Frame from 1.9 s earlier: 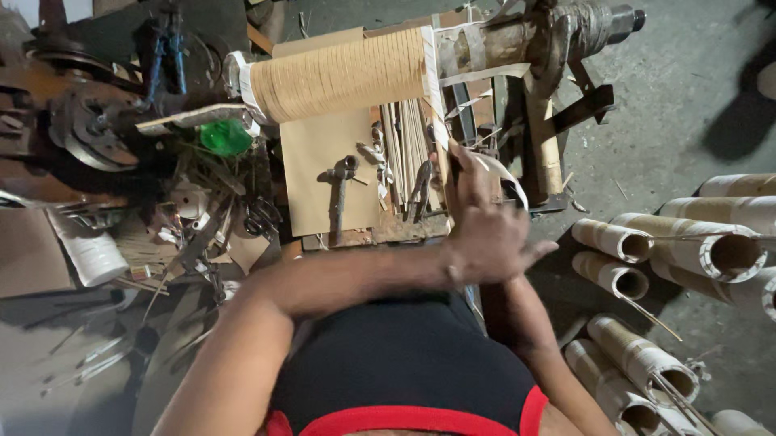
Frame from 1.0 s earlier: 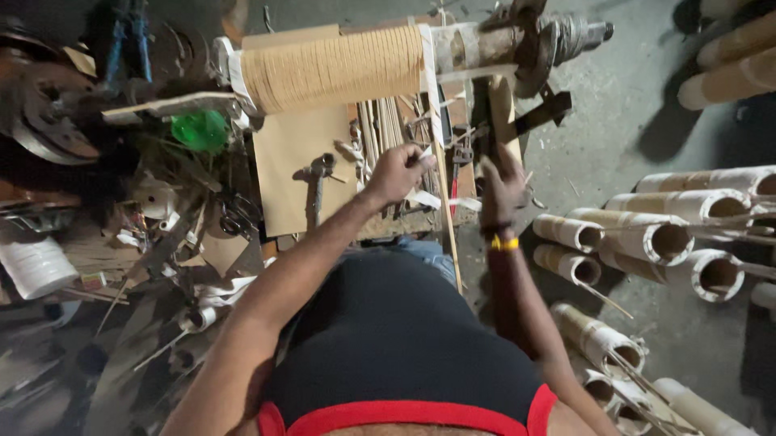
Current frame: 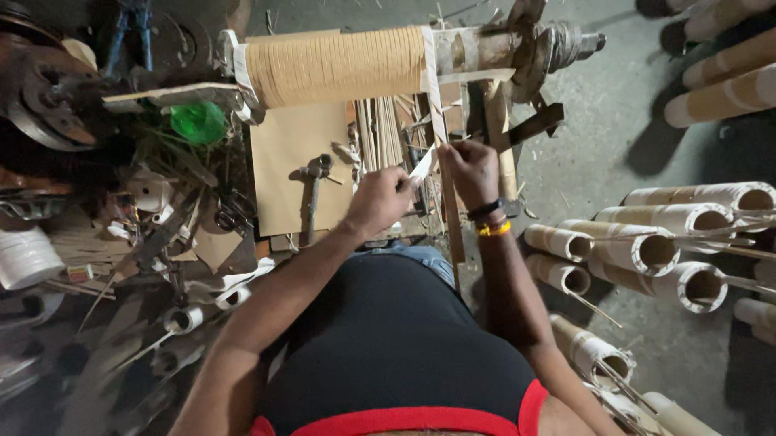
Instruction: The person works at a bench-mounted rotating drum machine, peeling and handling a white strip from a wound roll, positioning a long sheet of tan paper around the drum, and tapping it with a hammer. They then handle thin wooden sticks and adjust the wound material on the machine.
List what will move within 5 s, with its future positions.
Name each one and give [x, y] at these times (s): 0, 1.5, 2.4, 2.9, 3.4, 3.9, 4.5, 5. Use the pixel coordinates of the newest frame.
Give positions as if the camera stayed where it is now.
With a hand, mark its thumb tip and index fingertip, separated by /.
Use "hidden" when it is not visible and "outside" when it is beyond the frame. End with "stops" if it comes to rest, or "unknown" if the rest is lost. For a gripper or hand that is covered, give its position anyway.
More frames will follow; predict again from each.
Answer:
white tape strip: [422, 167] [421, 178] [444, 182] [462, 195] [488, 213] [392, 238] [437, 161] [438, 159]
thin tan stick: [446, 194] [443, 206] [451, 196] [442, 206] [448, 230] [443, 255] [448, 209] [441, 200]
left hand: [416, 183]/[409, 186] [415, 199]/[407, 204] [460, 219]/[452, 220] [442, 176]/[431, 176] [442, 160]/[439, 160] [440, 170]/[437, 175] [437, 176]/[437, 179] [448, 181]/[448, 192]
right hand: [443, 151]/[443, 154] [445, 192]/[440, 189] [442, 194]/[451, 173] [476, 186]/[458, 181] [508, 264]/[502, 247] [372, 282]/[369, 252] [437, 143]/[433, 145] [440, 155]/[430, 155]

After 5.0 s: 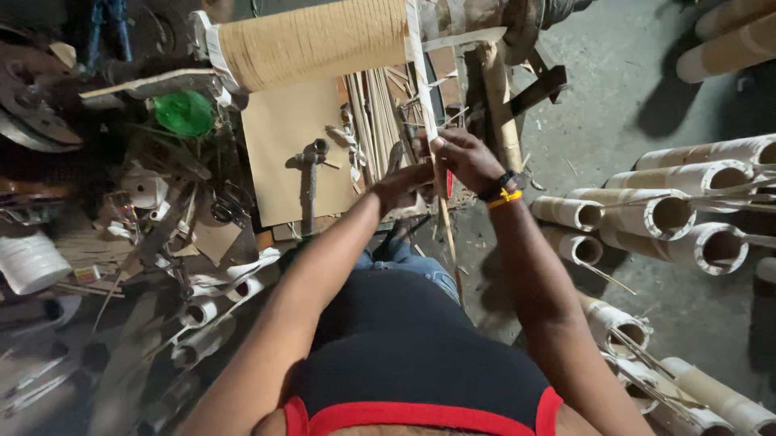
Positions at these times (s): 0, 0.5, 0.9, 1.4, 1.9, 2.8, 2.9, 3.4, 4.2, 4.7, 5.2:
white tape strip: [434, 145] [431, 160] [432, 168] [418, 201] [429, 171] [421, 202] [421, 204] [446, 225] [450, 235] [489, 223] [438, 196]
thin tan stick: [440, 188] [438, 195] [434, 196] [434, 202] [437, 199] [439, 202] [437, 204] [435, 208] stops
left hand: [446, 168]/[447, 180] [427, 171]/[432, 167] [423, 184]/[427, 174] [423, 179]/[424, 171] [426, 182]/[423, 174] [420, 227]/[416, 227] [421, 231]/[414, 231] [454, 253]/[441, 255] [463, 269]/[447, 269] [544, 288]/[523, 279] [429, 174]/[431, 181]
right hand: [436, 140]/[425, 142] [438, 168]/[443, 162] [437, 185]/[442, 172] [405, 234]/[407, 220] [435, 165]/[427, 167] [441, 179]/[438, 175] [442, 181]/[439, 177] [440, 195]/[441, 182] [445, 198]/[443, 184] [449, 197]/[451, 187] [440, 204]/[423, 215]

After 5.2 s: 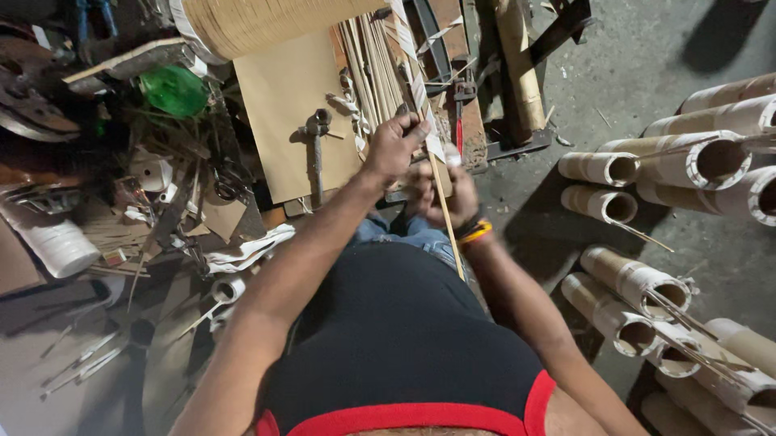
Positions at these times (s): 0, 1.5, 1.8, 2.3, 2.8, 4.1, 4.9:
white tape strip: [439, 150] [425, 189] [455, 178] [444, 177] [431, 186] [444, 179] [491, 212]
thin tan stick: [434, 166] [435, 175] [438, 172] [438, 188] [439, 193] [451, 196] [445, 208]
left hand: [428, 126]/[431, 134] [428, 219]/[416, 222] [508, 217]/[494, 213] [436, 178]/[448, 161] [428, 201]/[424, 204] [463, 240]/[459, 240] [453, 193]/[449, 189]
right hand: [441, 158]/[423, 171] [445, 188]/[442, 179] [462, 196]/[448, 195] [444, 186]/[435, 201] [448, 201]/[440, 209] [453, 221]/[459, 201] [475, 198]/[466, 208]

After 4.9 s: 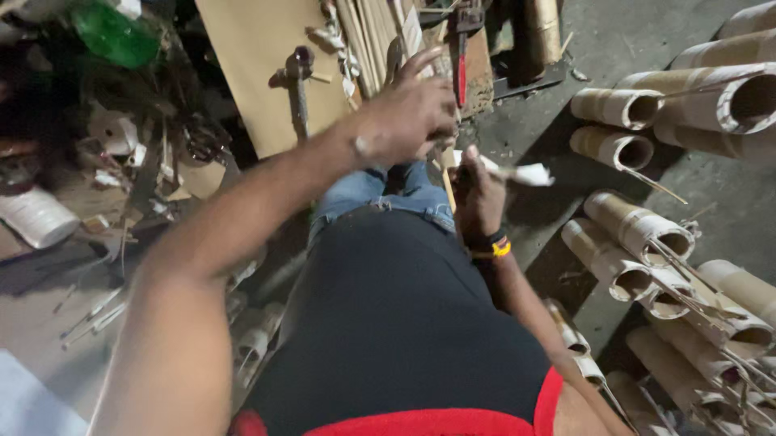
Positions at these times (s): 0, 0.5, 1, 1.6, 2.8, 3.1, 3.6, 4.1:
white tape strip: [495, 167] [468, 145] [474, 161] [447, 161] [481, 147] [474, 146] [475, 144] [446, 161]
thin tan stick: [443, 163] [441, 159] [447, 173] [458, 205] [454, 175] [449, 166] [447, 160] [439, 167]
left hand: [452, 148]/[447, 143] [442, 139]/[444, 134] [449, 139]/[445, 129] [455, 167]/[451, 163] [492, 134]/[486, 125] [458, 147]/[451, 134] [450, 136]/[441, 132] [464, 141]/[458, 110]
right hand: [477, 150]/[467, 162] [483, 132]/[472, 137] [475, 170]/[481, 156] [424, 208]/[424, 181] [502, 148]/[490, 149] [494, 143]/[488, 141] [471, 144]/[492, 129] [433, 186]/[429, 170]

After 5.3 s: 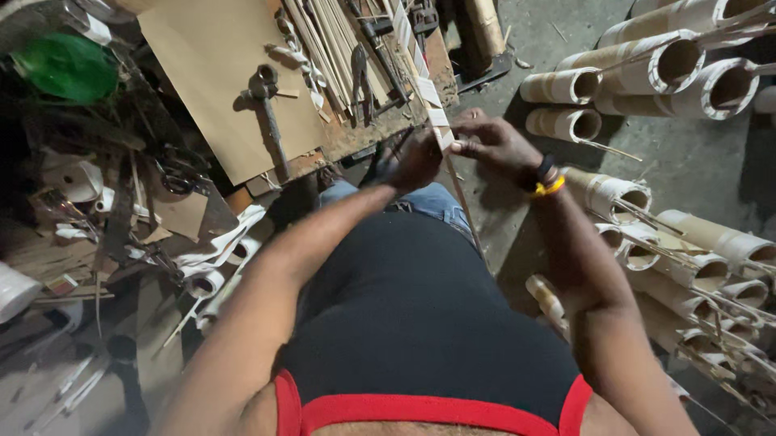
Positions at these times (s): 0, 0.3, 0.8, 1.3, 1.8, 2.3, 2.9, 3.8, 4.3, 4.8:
white tape strip: [443, 133] [444, 139] [444, 150] [443, 153] [446, 151] [447, 147] [451, 147] stops
thin tan stick: [449, 161] [449, 166] [443, 163] [439, 157] [447, 167] [453, 172] [453, 166] [463, 175] [461, 168] [462, 178]
left hand: [443, 142]/[451, 136] [435, 137]/[433, 127] [444, 138]/[434, 135] [444, 138]/[436, 126] [442, 166]/[438, 167] [442, 173]/[458, 163] [445, 151]/[442, 170] [462, 173]/[468, 162] [461, 171]/[459, 170] [450, 185]/[454, 175]
right hand: [451, 152]/[441, 137] [451, 161]/[455, 144] [463, 138]/[465, 134] [432, 172]/[436, 159] [427, 183]/[435, 180] [455, 162]/[437, 155] [452, 181]/[464, 184] [462, 173]/[454, 164] [456, 182]/[471, 190] [474, 180]/[467, 188]

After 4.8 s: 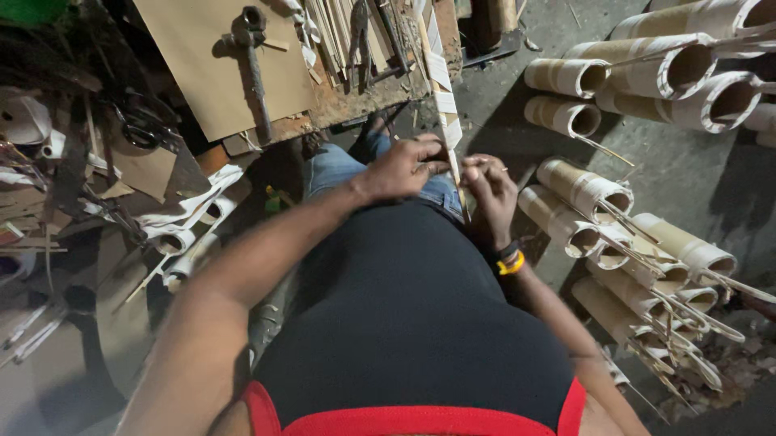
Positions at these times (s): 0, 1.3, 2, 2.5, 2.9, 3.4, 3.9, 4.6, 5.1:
white tape strip: [451, 131] [471, 97] [493, 47] [479, 43] [466, 40] [447, 35] [462, 106] [453, 121] [457, 113]
thin tan stick: [455, 166] [475, 130] [494, 71] [481, 97] [471, 119] [457, 147] [465, 136] [455, 154] [458, 142]
left hand: [441, 171]/[446, 160] [472, 142]/[477, 137] [455, 154]/[468, 147] unknown
right hand: [467, 170]/[458, 178] [470, 154]/[472, 151] [192, 69]/[168, 16] [36, 3]/outside outside [417, 104]/[415, 103] [465, 149]/[468, 147] [454, 178]/[466, 179] [457, 154]/[467, 166]

